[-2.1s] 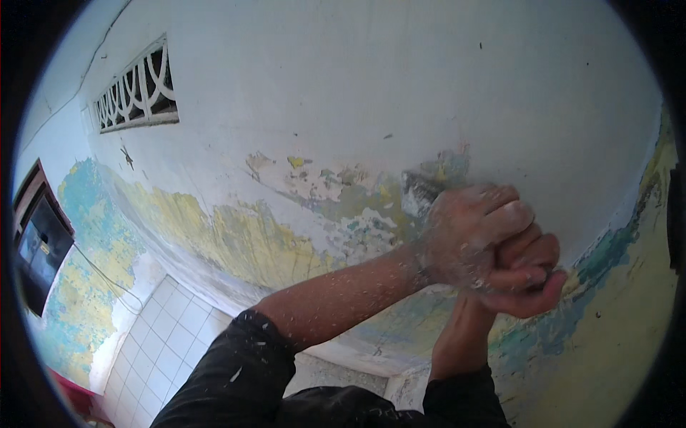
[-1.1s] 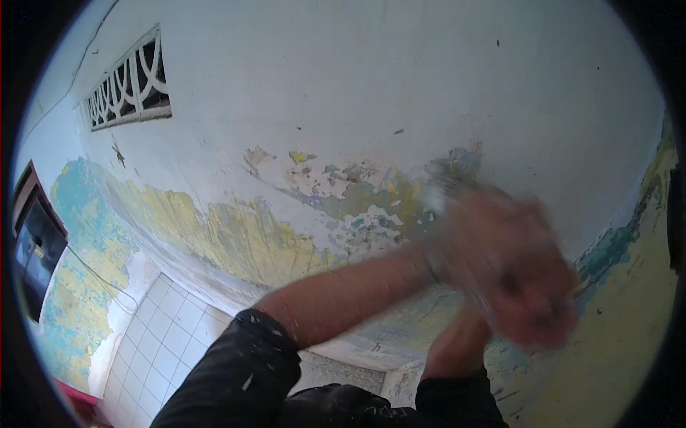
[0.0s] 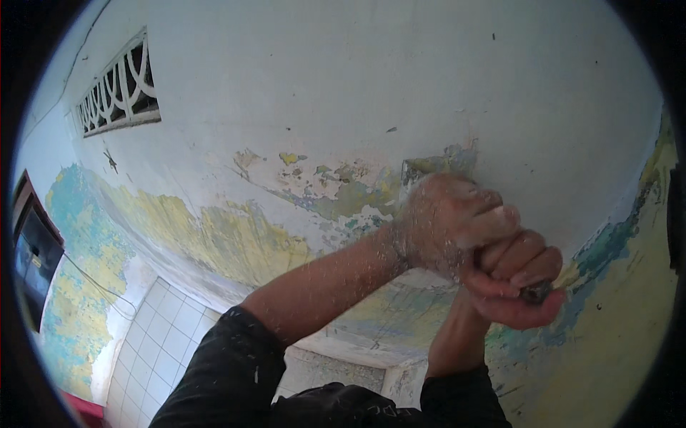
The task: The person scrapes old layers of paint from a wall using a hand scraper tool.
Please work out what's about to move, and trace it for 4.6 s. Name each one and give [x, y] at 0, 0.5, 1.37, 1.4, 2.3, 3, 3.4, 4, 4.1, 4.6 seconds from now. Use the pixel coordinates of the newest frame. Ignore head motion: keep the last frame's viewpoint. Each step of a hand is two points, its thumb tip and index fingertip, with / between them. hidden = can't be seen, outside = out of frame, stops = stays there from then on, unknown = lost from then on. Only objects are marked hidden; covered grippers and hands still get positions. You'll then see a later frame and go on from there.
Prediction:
paint-stained metal hand scraper: [437, 199] [462, 214] [472, 195] [479, 198] [433, 187] [433, 197] [421, 193] [417, 196] [437, 207] [345, 197]
left hand: [509, 292]/[510, 233] [544, 295]/[543, 226] [532, 277]/[556, 223] [535, 287]/[564, 233] [512, 272]/[529, 223] [510, 289]/[520, 218] [492, 267]/[522, 227] [500, 282]/[512, 236] [495, 282]/[512, 235] [441, 269]/[439, 206]
right hand: [565, 311]/[525, 290] [601, 283]/[566, 287] [604, 298]/[569, 297] [602, 302]/[568, 299] [592, 292]/[552, 294] [579, 325]/[536, 318] [576, 298]/[537, 296] [569, 320]/[523, 317] [560, 310]/[515, 305] [515, 259]/[471, 262]

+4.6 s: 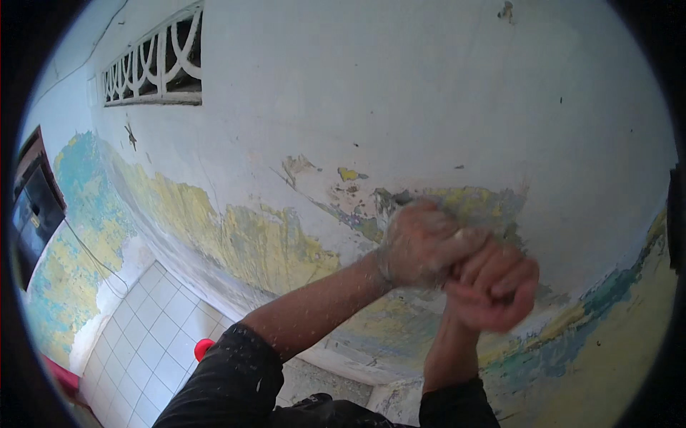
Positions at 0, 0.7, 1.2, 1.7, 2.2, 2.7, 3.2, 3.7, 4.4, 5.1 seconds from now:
paint-stained metal hand scraper: [407, 221] [425, 215] [408, 211] [445, 219] [367, 208] [381, 211] [436, 222] [350, 215] [443, 242] [435, 243]
left hand: [484, 300]/[493, 242] [484, 294]/[509, 262] [475, 278]/[490, 244] [492, 306]/[516, 271] [445, 273]/[451, 233] [452, 288]/[462, 246] [482, 302]/[503, 272] [434, 272]/[424, 230] [504, 347]/[543, 277] [503, 331]/[520, 273]
right hand: [554, 298]/[517, 298] [527, 354]/[500, 334] [550, 316]/[506, 317] [559, 343]/[524, 336] [502, 279]/[461, 277] [520, 327]/[480, 317] [566, 370]/[534, 357] [470, 270]/[439, 284] [578, 363]/[537, 347] [571, 356]/[526, 349]

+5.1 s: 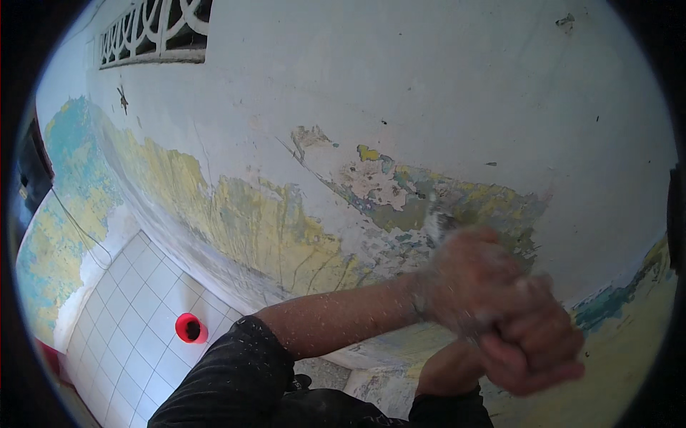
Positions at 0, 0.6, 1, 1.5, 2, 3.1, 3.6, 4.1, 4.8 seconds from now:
paint-stained metal hand scraper: [452, 242] [400, 235] [427, 247] [428, 236] [450, 238] [417, 213] [461, 227] [375, 208] [434, 210]
left hand: [511, 338]/[535, 282] [459, 302]/[478, 256] [482, 311]/[500, 273] [491, 314]/[511, 282] [491, 316]/[520, 272] [501, 302]/[513, 245] [513, 307]/[534, 258] [477, 304]/[485, 235] [499, 319]/[521, 238]
right hand: [574, 367]/[534, 357] [535, 310]/[488, 318] [540, 365]/[508, 341] [540, 339]/[493, 336] [547, 349]/[502, 336] [570, 351]/[518, 335] [590, 351]/[540, 339] [504, 335]/[488, 315] [581, 331]/[529, 327]

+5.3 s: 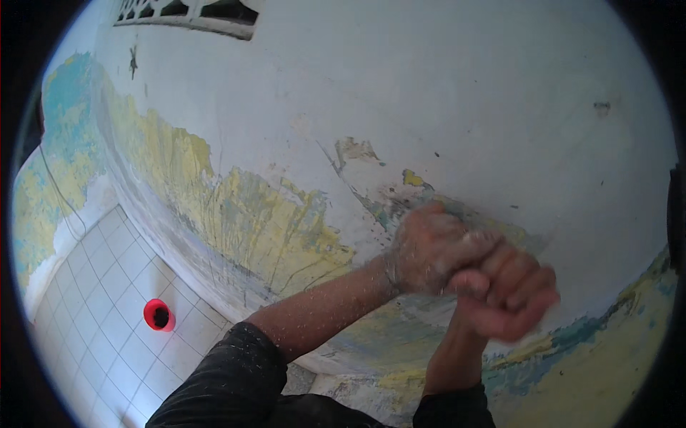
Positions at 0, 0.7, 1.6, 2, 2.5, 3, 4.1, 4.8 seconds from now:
paint-stained metal hand scraper: [427, 225] [426, 213] [436, 220] [465, 254] [452, 275] [443, 288] [421, 239] [466, 249]
left hand: [494, 299]/[507, 242] [502, 305]/[513, 244] [491, 311]/[499, 248] [449, 261]/[481, 276] [469, 280]/[483, 297] [469, 306]/[473, 337] [457, 266]/[462, 303] [498, 266]/[505, 312]
right hand: [575, 306]/[532, 301] [578, 301]/[532, 301] [566, 332]/[517, 327] [531, 391]/[503, 358] [458, 332]/[463, 302] [449, 334]/[450, 311] [432, 306]/[440, 274] [481, 315]/[493, 265]

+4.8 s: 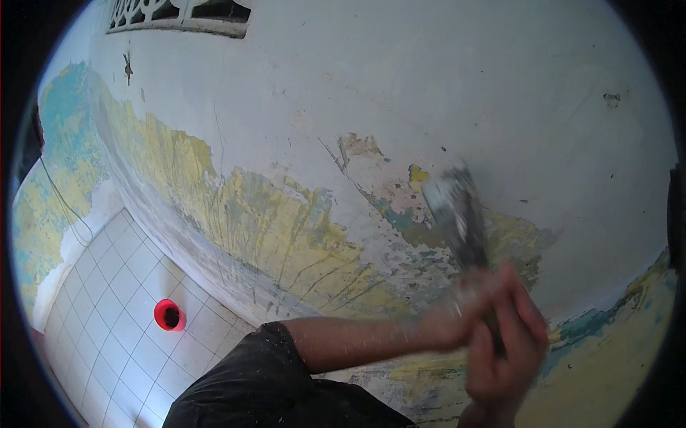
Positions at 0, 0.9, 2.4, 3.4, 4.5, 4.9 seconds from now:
paint-stained metal hand scraper: [469, 245] [422, 207] [418, 205] [405, 200] [419, 256] [395, 234]
left hand: [502, 262]/[511, 307] [481, 241]/[492, 255] [444, 207]/[474, 238] [446, 218]/[465, 242] [442, 275]/[450, 293] [425, 263]/[436, 282]
right hand: [486, 312]/[497, 260] [472, 272]/[477, 232] [451, 267]/[453, 238] [453, 259]/[458, 232] [440, 313]/[449, 283] [420, 293]/[432, 253]

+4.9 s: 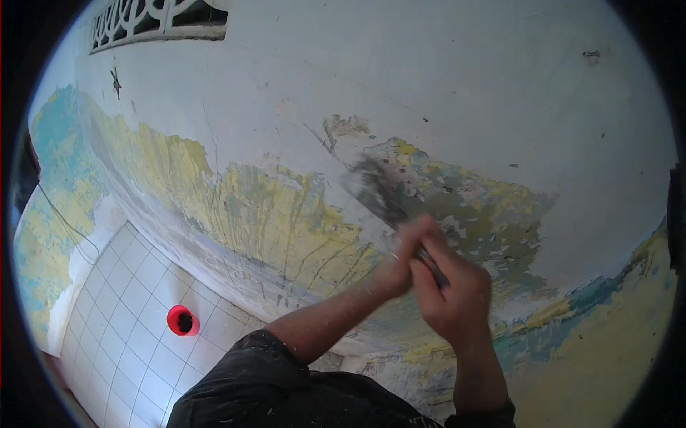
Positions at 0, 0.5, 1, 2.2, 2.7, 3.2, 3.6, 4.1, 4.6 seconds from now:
paint-stained metal hand scraper: [393, 213] [425, 233] [447, 234] [430, 215] [373, 181] [442, 216] [384, 193] [428, 264] [396, 234]
left hand: [426, 240]/[439, 259] [452, 251]/[462, 270] [480, 288]/[498, 259] [456, 248]/[470, 234] [400, 194]/[420, 220] [466, 266]/[480, 242] [406, 204]/[423, 228] [441, 253]/[450, 293] [392, 213]/[412, 253]
right hand: [423, 270]/[431, 229] [452, 293]/[461, 245] [471, 306]/[484, 253] [446, 285]/[460, 239] [411, 244]/[419, 203] [458, 285]/[476, 242] [407, 257]/[417, 216] [443, 334]/[456, 303] [409, 292]/[417, 259]

